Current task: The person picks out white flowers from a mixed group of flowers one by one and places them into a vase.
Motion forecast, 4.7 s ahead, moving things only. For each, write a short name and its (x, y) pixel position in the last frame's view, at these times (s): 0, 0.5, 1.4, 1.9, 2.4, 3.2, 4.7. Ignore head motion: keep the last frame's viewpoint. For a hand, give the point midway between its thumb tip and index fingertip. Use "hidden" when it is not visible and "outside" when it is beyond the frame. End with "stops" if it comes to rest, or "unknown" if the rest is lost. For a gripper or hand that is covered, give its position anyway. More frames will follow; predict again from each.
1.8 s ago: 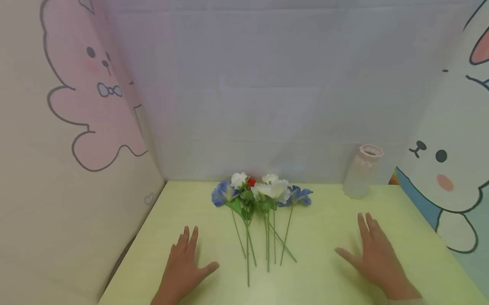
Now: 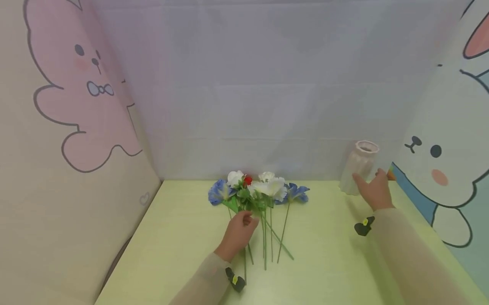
pale pink ribbed vase: (359, 168) (359, 168) (359, 168) (359, 168) (357, 169) (342, 171) (315, 201)
right hand: (366, 171) (365, 166) (363, 160) (362, 162) (360, 163) (345, 163) (315, 194)

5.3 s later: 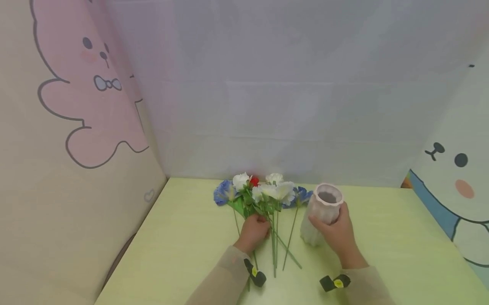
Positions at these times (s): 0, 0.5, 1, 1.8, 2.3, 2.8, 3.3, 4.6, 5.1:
large white rose with leafy stem: (261, 212) (261, 212) (261, 212) (260, 209) (262, 209) (262, 198) (251, 181) (249, 172) (256, 172)
left hand: (266, 224) (266, 224) (266, 223) (264, 216) (267, 219) (273, 212) (267, 191) (272, 176) (279, 178)

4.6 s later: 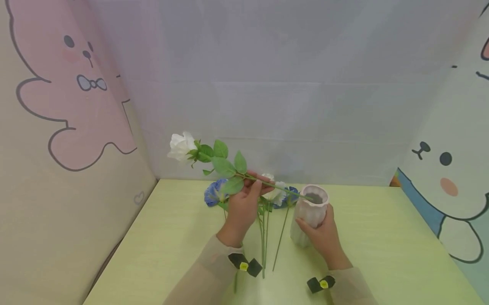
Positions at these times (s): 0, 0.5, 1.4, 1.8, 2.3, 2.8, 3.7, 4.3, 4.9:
large white rose with leafy stem: (238, 173) (245, 174) (260, 171) (264, 167) (277, 164) (285, 166) (299, 173) (305, 181) (311, 180)
left hand: (261, 177) (267, 179) (283, 181) (283, 177) (292, 176) (299, 181) (303, 189) (302, 186) (308, 181)

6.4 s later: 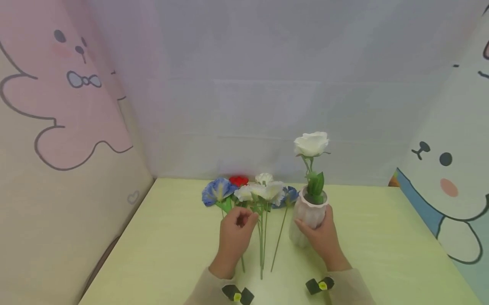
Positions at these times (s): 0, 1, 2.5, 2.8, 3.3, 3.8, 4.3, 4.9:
left hand: (255, 216) (256, 220) (255, 229) (254, 227) (257, 228) (256, 226) (253, 224) (252, 221)

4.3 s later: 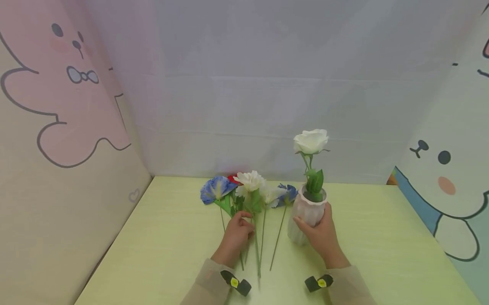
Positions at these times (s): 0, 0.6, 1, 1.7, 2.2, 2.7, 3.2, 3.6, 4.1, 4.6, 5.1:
white iris with thin stem: (253, 209) (253, 208) (253, 207) (251, 204) (248, 207) (248, 213) stops
left hand: (252, 222) (251, 219) (251, 216) (246, 209) (244, 209) (245, 217) (244, 216) (246, 216) stops

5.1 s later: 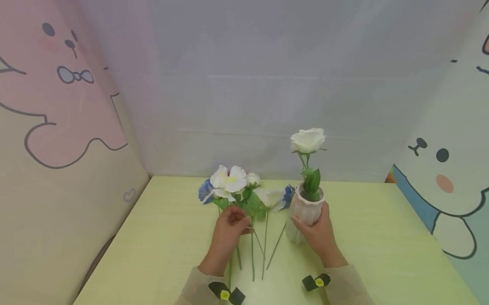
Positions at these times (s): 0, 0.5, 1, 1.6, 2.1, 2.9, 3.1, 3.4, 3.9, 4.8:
white iris with thin stem: (242, 211) (246, 202) (254, 185) (255, 155) (265, 145) (287, 166) (291, 171) (294, 173) (299, 179) (303, 183)
left hand: (246, 217) (251, 207) (261, 189) (261, 158) (271, 149) (292, 165) (295, 169) (298, 173) (303, 179) (299, 170)

